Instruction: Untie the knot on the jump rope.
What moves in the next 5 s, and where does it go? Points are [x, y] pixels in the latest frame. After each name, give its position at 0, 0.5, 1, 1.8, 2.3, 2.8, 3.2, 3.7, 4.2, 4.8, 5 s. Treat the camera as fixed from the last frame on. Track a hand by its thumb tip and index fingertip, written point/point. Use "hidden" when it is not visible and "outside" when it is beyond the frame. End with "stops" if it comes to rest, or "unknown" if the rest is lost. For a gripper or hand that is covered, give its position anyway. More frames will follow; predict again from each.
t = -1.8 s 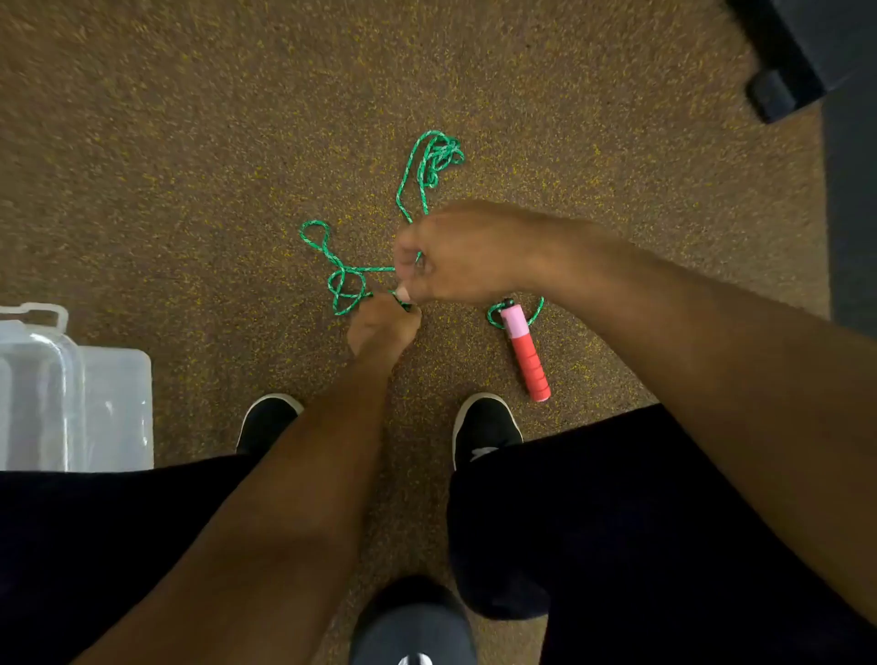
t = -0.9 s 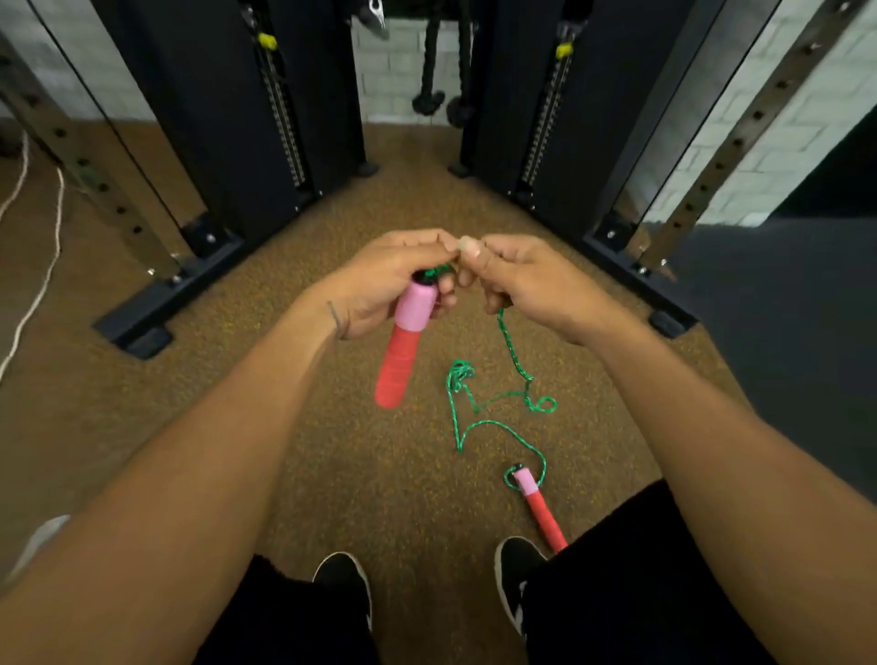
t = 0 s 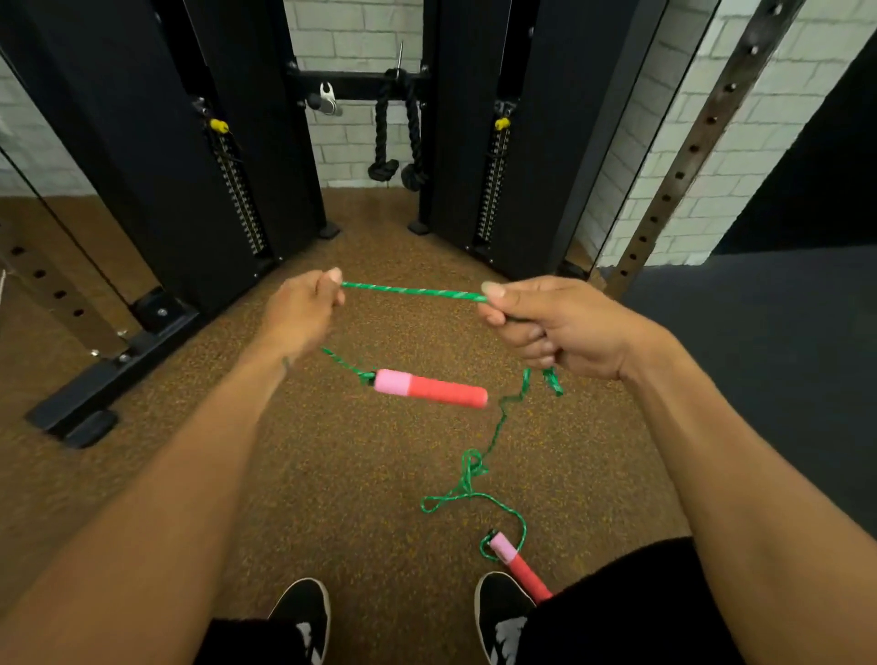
green jump rope with red and pink handles: [445, 392] [494, 440] [502, 424] [480, 399] [479, 433] [479, 392] [472, 435] [412, 438] [481, 432] [406, 452] [396, 468]
left hand: [336, 269]/[344, 305] [426, 255]/[413, 294] [457, 276]/[470, 313] [405, 189]/[452, 248] [361, 267]/[370, 306] [379, 218]/[397, 274] [531, 325]/[516, 323] [494, 349]/[490, 378] [522, 333]/[527, 334] [436, 247]/[444, 292] [452, 281]/[438, 317]
right hand: [485, 285]/[504, 323] [485, 293]/[510, 329] [454, 272]/[464, 314] [429, 230]/[443, 274] [420, 262]/[438, 320] [471, 176]/[462, 220] [524, 178]/[508, 201] [574, 189]/[571, 194] [522, 172]/[511, 187] [450, 251]/[380, 372] [426, 258]/[406, 316]

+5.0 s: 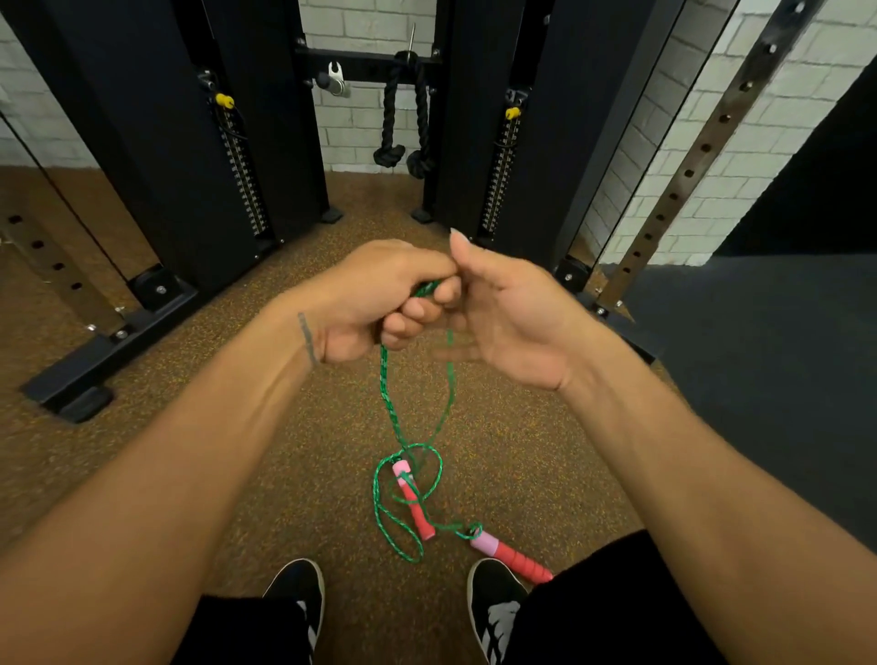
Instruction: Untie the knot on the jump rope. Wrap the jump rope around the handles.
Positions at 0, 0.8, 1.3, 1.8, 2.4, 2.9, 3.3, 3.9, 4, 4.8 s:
green jump rope with red and pink handles: [406, 450] [427, 446] [416, 430] [417, 453] [437, 414] [414, 375] [417, 370] [438, 397] [440, 389] [418, 362]
left hand: [469, 265]/[454, 300] [473, 304]/[472, 344] [470, 276]/[472, 312] [455, 327]/[432, 369] [460, 280]/[463, 323] [428, 260]/[461, 236] [417, 295]/[425, 230] [451, 344]/[493, 310] [461, 323]/[495, 299] [454, 281]/[484, 251]
right hand: [444, 240]/[421, 298] [562, 246]/[528, 253] [462, 260]/[443, 329] [601, 236]/[565, 240] [473, 284]/[456, 287] [471, 301]/[476, 330] [439, 322]/[444, 353] [479, 273]/[480, 290] [485, 266]/[489, 282] [454, 296]/[444, 315]

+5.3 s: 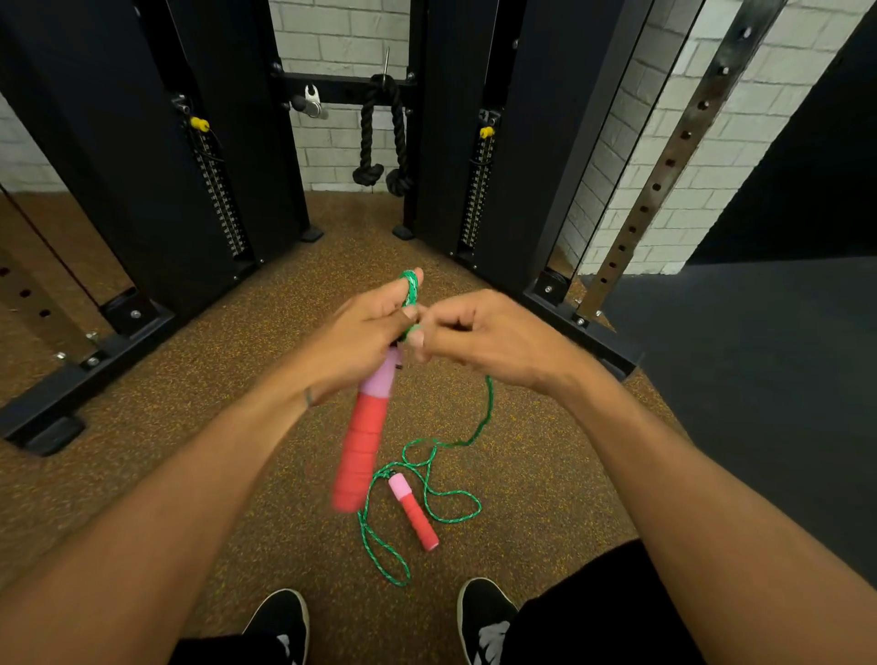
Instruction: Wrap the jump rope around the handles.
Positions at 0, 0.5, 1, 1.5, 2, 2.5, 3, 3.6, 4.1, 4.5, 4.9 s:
green jump rope with red and pink handles: [378, 384] [395, 395] [387, 390] [389, 369] [400, 395] [388, 390] [403, 369] [368, 361] [386, 385] [382, 381] [398, 374]
left hand: [414, 312]/[436, 274] [441, 321]/[468, 314] [439, 311]/[472, 309] [413, 269]/[437, 264] [437, 309]/[471, 316] [446, 308]/[475, 313] [423, 281]/[450, 266] [401, 278]/[417, 264] [438, 302]/[467, 308] [431, 303]/[470, 304] [427, 302]/[458, 266]
right hand: [413, 332]/[422, 355] [447, 275]/[451, 286] [450, 273]/[450, 301] [423, 339]/[422, 364] [448, 277]/[449, 290] [451, 282]/[447, 299] [425, 327]/[420, 341] [399, 339]/[403, 350] [450, 273]/[448, 282] [456, 265]/[452, 285] [435, 294]/[415, 304]

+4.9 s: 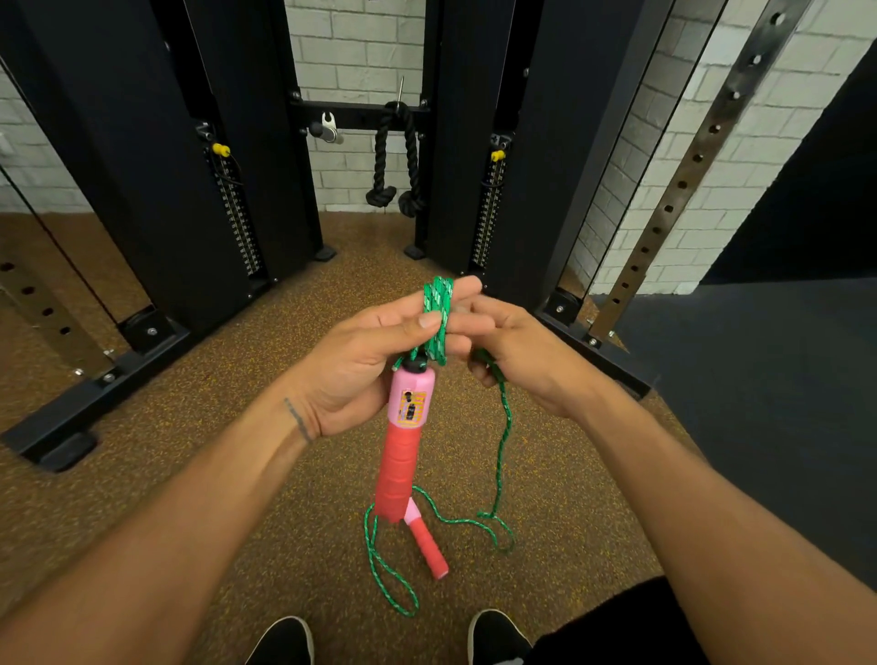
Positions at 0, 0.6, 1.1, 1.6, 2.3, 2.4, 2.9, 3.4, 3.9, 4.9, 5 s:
green jump rope with red and pink handles: [411, 398] [393, 378] [376, 387] [381, 409] [404, 394] [406, 385] [389, 384] [386, 417] [382, 413] [374, 376] [386, 384]
left hand: [442, 326]/[473, 290] [406, 343]/[408, 269] [403, 360]/[430, 304] [448, 351]/[470, 359] [433, 307]/[462, 291] [424, 306]/[448, 283] [406, 364]/[424, 285] [445, 376]/[459, 365] [444, 355]/[473, 335] [406, 329]/[425, 292] [407, 348]/[436, 313]
right hand: [449, 317]/[429, 327] [425, 366]/[433, 378] [416, 355]/[414, 364] [450, 313]/[455, 322] [431, 345]/[418, 357] [425, 357]/[420, 369] [413, 384]/[424, 397] [433, 344]/[441, 345] [458, 302]/[455, 320] [402, 386]/[409, 394] [404, 388]/[415, 394]

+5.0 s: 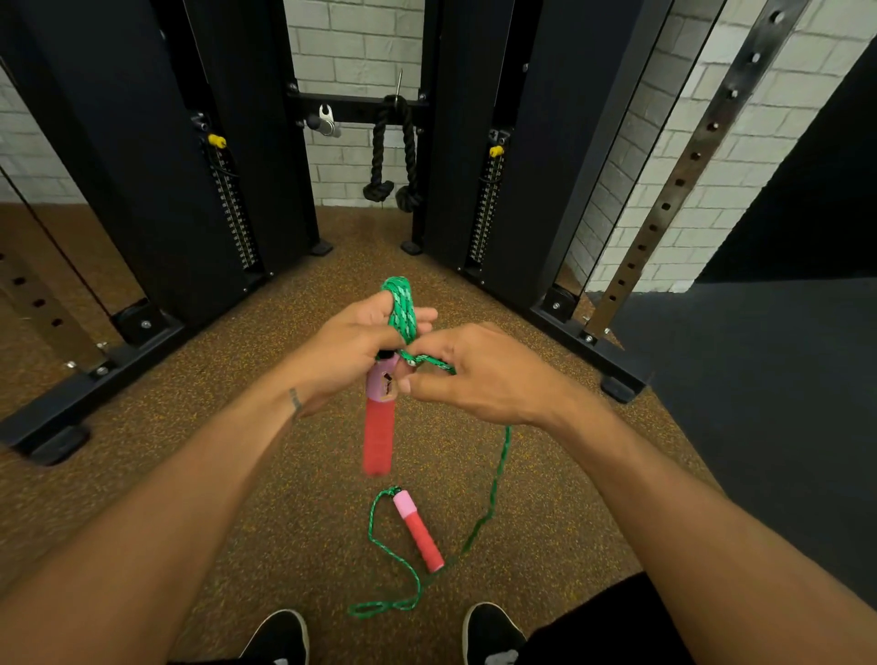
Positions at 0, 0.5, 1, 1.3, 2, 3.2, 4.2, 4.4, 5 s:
green jump rope with red and pink handles: [384, 377] [371, 383] [399, 413] [394, 416] [374, 370] [384, 404] [391, 390] [393, 377] [373, 386]
left hand: [405, 341]/[435, 306] [409, 322]/[416, 332] [453, 336]/[475, 336] [441, 335]/[480, 348] [402, 284]/[427, 277] [450, 330]/[478, 328] [434, 304]/[462, 300] [420, 286]/[446, 280] [419, 329]/[448, 305]
right hand: [402, 380]/[413, 387] [430, 322]/[433, 360] [462, 283]/[459, 300] [449, 306]/[447, 343] [420, 355]/[417, 381] [461, 299]/[452, 320] [437, 335]/[422, 343] [427, 341]/[414, 352] [405, 364]/[403, 373]

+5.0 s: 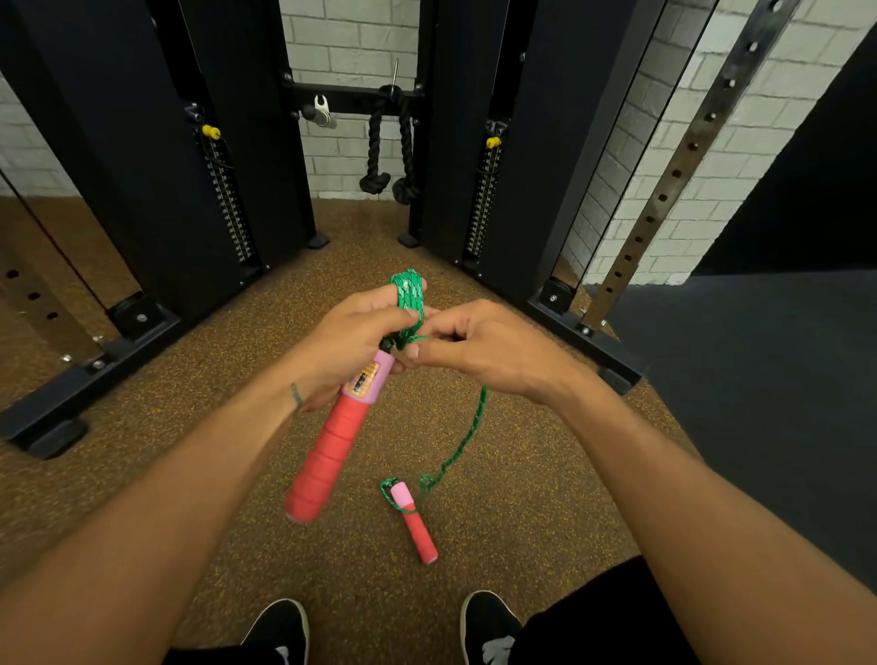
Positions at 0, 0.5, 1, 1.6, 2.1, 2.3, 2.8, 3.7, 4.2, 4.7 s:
green jump rope with red and pink handles: [370, 376] [367, 394] [370, 402] [378, 392] [374, 383] [374, 378] [355, 366] [366, 393] [364, 395] [372, 402]
left hand: [416, 318]/[444, 295] [432, 359]/[450, 329] [447, 352]/[465, 344] [445, 328]/[470, 317] [425, 308]/[448, 302] [413, 337]/[443, 297] [396, 327]/[420, 304] [424, 351]/[455, 345] [438, 333]/[456, 344] [434, 329]/[466, 345]
right hand: [402, 353]/[401, 362] [434, 311]/[437, 322] [452, 292]/[453, 312] [446, 313]/[427, 327] [421, 350]/[411, 360] [414, 356]/[402, 368] [388, 374]/[378, 391] [437, 300]/[446, 314] [441, 294]/[447, 307] [445, 297]/[442, 319]

